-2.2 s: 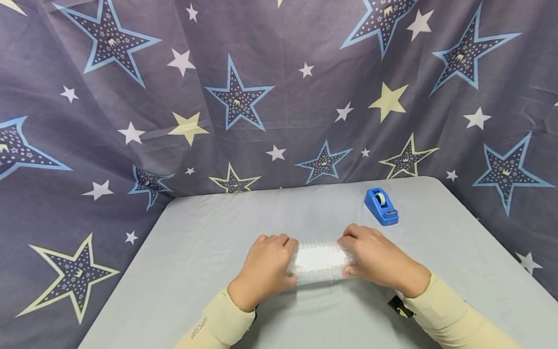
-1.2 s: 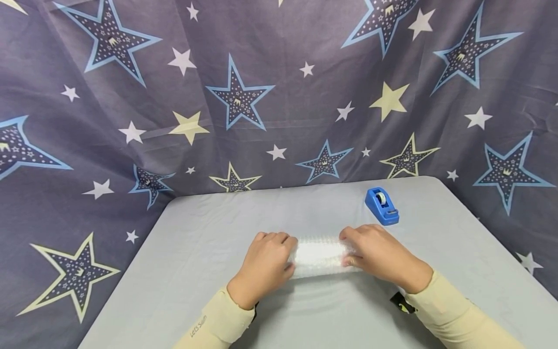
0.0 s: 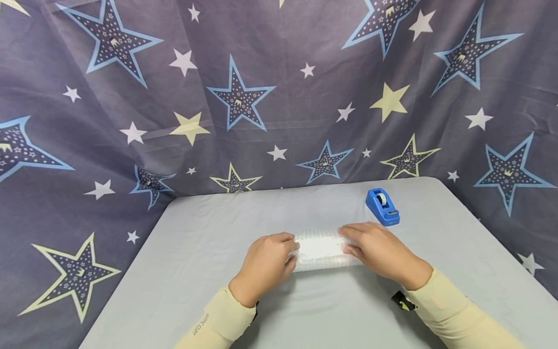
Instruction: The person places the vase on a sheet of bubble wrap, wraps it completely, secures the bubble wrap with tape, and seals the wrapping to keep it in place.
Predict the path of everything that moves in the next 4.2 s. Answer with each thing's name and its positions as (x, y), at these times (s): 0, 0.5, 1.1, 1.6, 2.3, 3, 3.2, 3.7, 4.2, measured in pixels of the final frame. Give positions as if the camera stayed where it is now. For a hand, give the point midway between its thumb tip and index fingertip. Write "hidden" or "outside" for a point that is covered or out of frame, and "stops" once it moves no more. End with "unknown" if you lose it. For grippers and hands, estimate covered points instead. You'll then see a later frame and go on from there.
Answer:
right hand: (334, 238) (334, 233) (334, 231) (338, 228) (387, 205) (384, 204) (384, 205) stops

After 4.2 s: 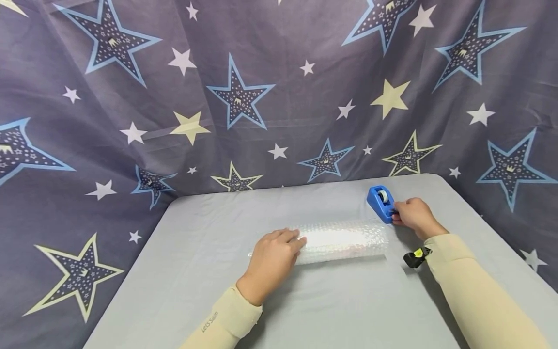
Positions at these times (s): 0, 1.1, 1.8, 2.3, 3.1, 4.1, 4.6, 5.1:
strip of clear tape: hidden (396, 215) (400, 217) (340, 228) (322, 241) (323, 243) (325, 246) hidden
right hand: (388, 205) (390, 217) (395, 218) (336, 226) (314, 241) (315, 243) (320, 249) (330, 259)

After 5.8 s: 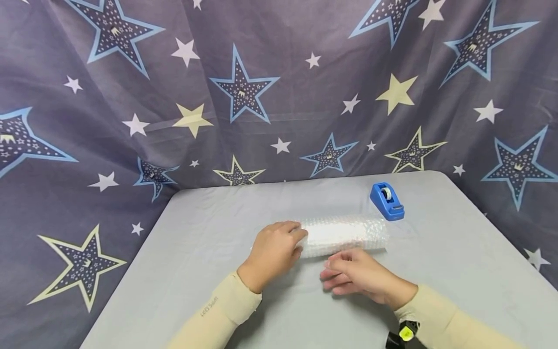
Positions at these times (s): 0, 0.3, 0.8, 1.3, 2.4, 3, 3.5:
bubble-wrapped vase: (323, 238) (323, 239) (324, 241) (325, 240) (322, 253) stops
left hand: (296, 238) (292, 233) (308, 215) (312, 221) (302, 245) (300, 250) (299, 251)
right hand: (318, 262) (317, 257) (315, 248) (316, 243) (326, 240) stops

